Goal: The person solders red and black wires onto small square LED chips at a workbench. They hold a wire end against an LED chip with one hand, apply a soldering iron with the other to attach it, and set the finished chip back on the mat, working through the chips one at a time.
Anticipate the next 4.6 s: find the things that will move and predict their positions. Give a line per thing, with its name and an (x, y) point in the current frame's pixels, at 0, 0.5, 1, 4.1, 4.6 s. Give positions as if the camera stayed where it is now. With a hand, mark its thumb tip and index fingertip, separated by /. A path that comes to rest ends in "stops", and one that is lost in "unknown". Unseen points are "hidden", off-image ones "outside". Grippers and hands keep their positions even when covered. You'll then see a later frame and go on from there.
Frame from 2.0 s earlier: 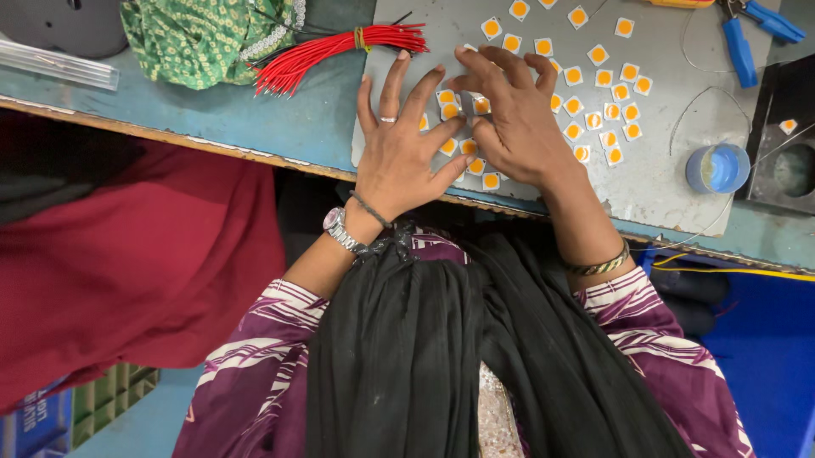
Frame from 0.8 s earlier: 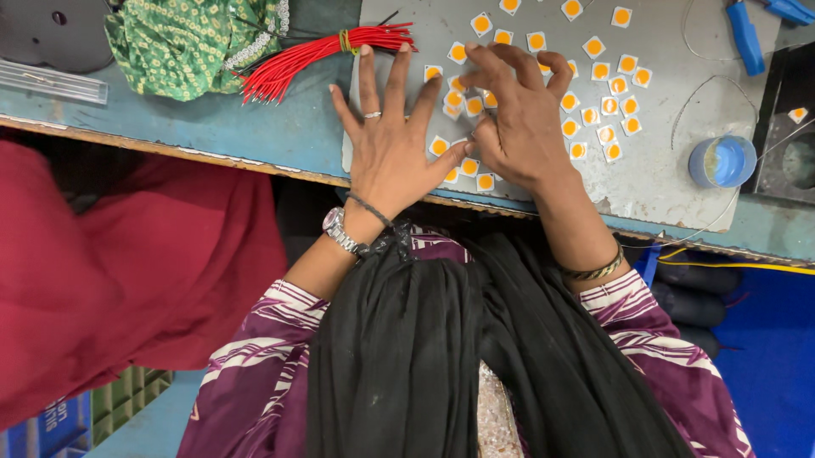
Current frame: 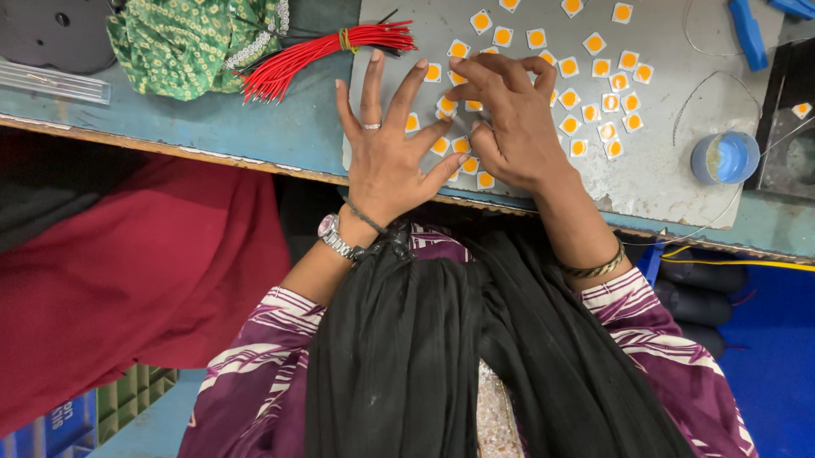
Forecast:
thin silver solder wire: (716, 73) (716, 73) (716, 73) (760, 148) (781, 161)
left hand: (461, 158)/(445, 127) (466, 158)/(445, 131) (400, 123)/(385, 64) (639, 78)/(615, 107) (612, 170)/(594, 157)
right hand: (483, 130)/(457, 62) (482, 129)/(460, 60) (588, 94)/(617, 33) (684, 102)/(706, 109) (697, 224)/(708, 213)

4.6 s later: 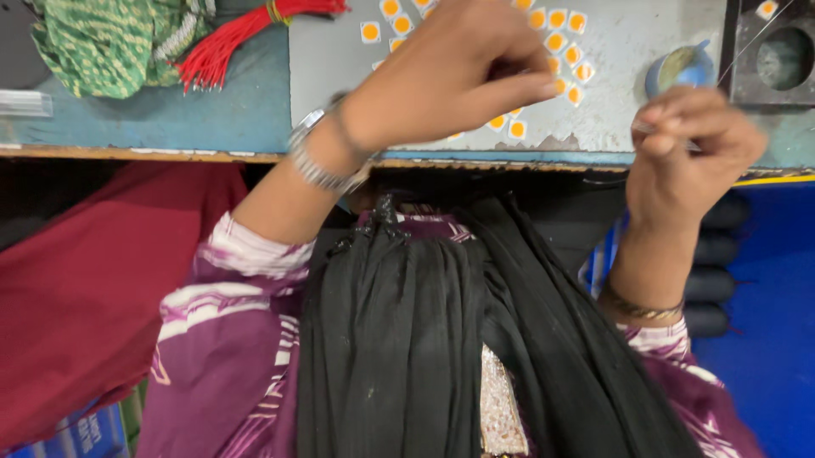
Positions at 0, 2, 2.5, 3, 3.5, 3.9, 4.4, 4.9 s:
thin silver solder wire: (736, 57) outside outside outside outside outside stops
left hand: (549, 91)/(531, 82) outside (397, 13)/(393, 13) outside outside outside stops

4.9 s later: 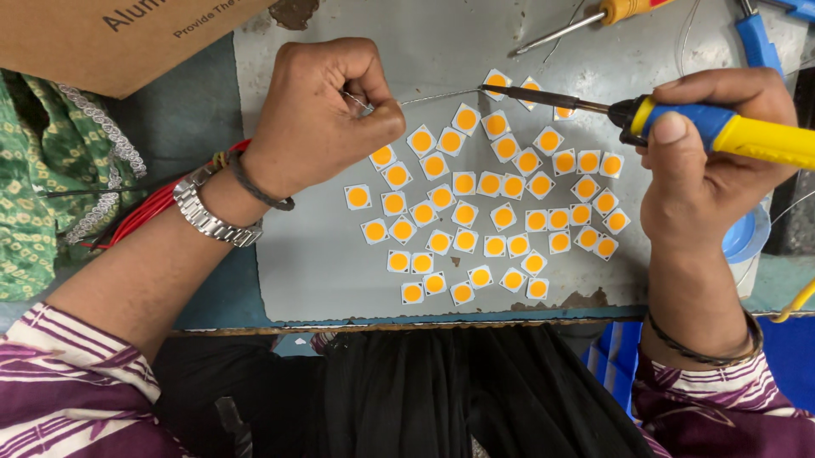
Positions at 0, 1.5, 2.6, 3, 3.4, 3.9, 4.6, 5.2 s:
yellow and blue soldering iron: (681, 122) (692, 139) (747, 125) (723, 129) (715, 131) (736, 159) (720, 154) (801, 129)
thin silver solder wire: (420, 99) (442, 95) (474, 89) (473, 92) (474, 92) (482, 114) (485, 112) (504, 106)
left hand: (388, 109)/(369, 112) (416, 108)/(401, 106) (457, 100)/(437, 97) (448, 104)/(430, 104) (448, 104)/(429, 105) (452, 127)/(433, 122) (455, 123)/(434, 121) (484, 107)/(472, 103)
right hand: (667, 110)/(675, 105) (667, 141)/(682, 128) (738, 118)/(737, 116) (706, 122)/(714, 115) (692, 125)/(701, 116) (728, 152)/(738, 134) (696, 155)/(705, 139) (810, 117)/(800, 109)

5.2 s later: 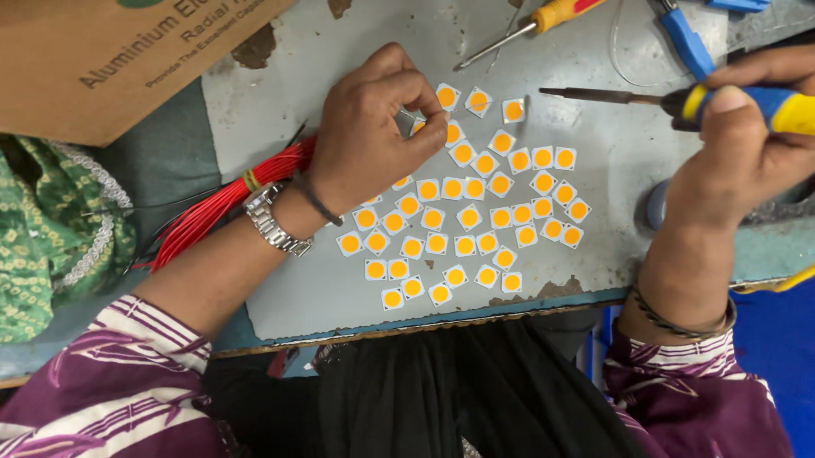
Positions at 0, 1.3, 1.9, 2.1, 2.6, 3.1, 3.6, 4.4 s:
yellow and blue soldering iron: (728, 107) (705, 131) (683, 136) (718, 139) (695, 151) (691, 151) (722, 157) (716, 170)
thin silver solder wire: (456, 116) (471, 123) (472, 125) (469, 128) (476, 139) (477, 139) (488, 156) (486, 169)
left hand: (438, 118)/(426, 116) (443, 124)/(425, 125) (443, 126)/(428, 129) (451, 130)/(434, 131) (453, 143)/(437, 144) (456, 145)/(439, 144) (468, 161)/(453, 155) (463, 167)/(446, 164)
right hand: (732, 95)/(726, 89) (705, 123)/(703, 109) (663, 137)/(669, 124) (710, 133)/(705, 124) (685, 139)/(692, 125) (677, 144)/(687, 129) (710, 150)/(704, 140) (701, 164)/(700, 150)

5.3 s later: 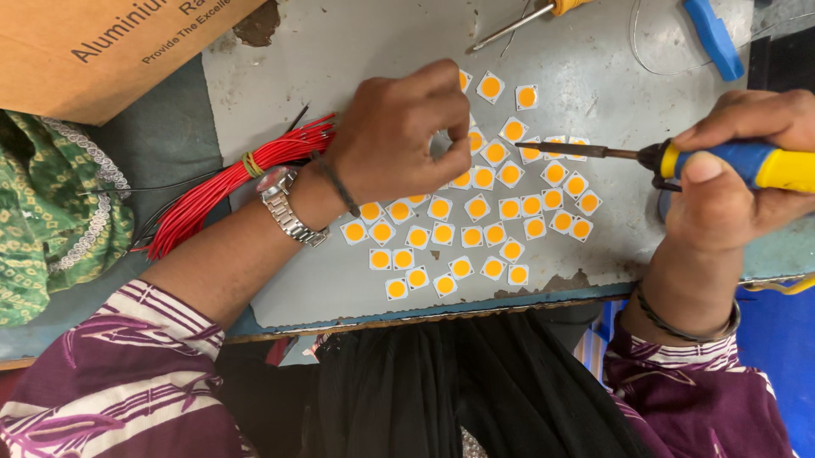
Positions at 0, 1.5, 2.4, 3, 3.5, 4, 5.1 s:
yellow and blue soldering iron: (708, 163) (694, 165) (715, 144) (662, 131) (644, 137) (642, 138) (657, 149)
thin silver solder wire: (481, 148) (483, 151) (458, 86) (421, 126) (423, 125) (423, 124) (443, 133)
left hand: (460, 140)/(445, 137) (461, 149)/(451, 147) (432, 90)/(414, 82) (405, 136)/(381, 140) (404, 134)/(383, 139) (408, 133)/(384, 137) (431, 141)/(409, 141)
right hand: (703, 152)/(707, 137) (682, 158)/(688, 139) (706, 139)/(713, 114) (656, 131)/(662, 112) (634, 138)/(647, 117) (634, 145)/(652, 117) (642, 155)/(658, 131)

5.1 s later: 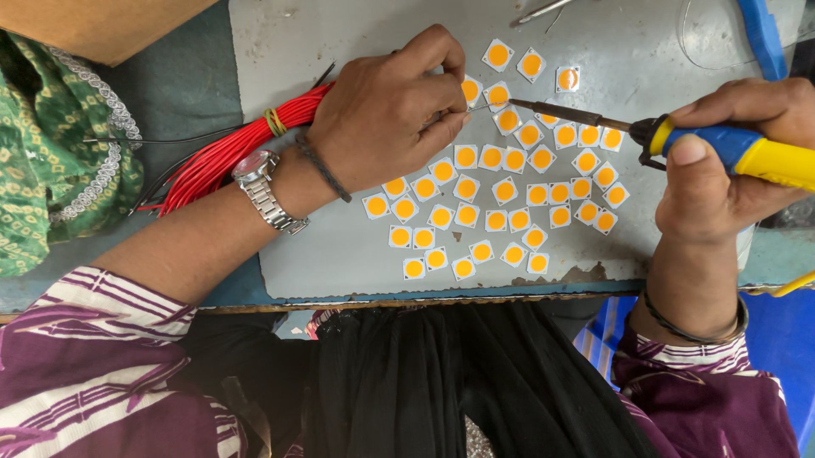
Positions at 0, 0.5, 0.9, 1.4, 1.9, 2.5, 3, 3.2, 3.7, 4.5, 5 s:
yellow and blue soldering iron: (698, 144) (677, 141) (670, 144) (665, 132) (650, 131) (675, 114) (663, 119) (657, 125) (688, 134) (661, 153) (666, 155)
thin silver solder wire: (478, 109) (457, 112) (456, 109) (440, 88) (437, 87) (436, 76) (436, 78) (436, 79) (431, 99) (447, 109) (444, 111)
left hand: (464, 117)/(441, 115) (439, 118)/(412, 115) (433, 119)/(411, 115) (410, 99)/(397, 100) (411, 96)/(397, 99) (418, 92)/(397, 94) (420, 93)/(400, 95) (415, 93)/(400, 94) (416, 108)/(398, 107) (429, 116)/(407, 119) (424, 118)/(405, 117)
right hand: (683, 148)/(698, 126) (652, 149)/(669, 121) (641, 146)/(665, 116) (635, 137)/(650, 115) (621, 131)/(642, 109) (647, 118)/(663, 97) (635, 121)/(652, 99) (627, 128)/(644, 108) (661, 139)/(678, 116) (633, 153)/(653, 126) (643, 159)/(660, 129)

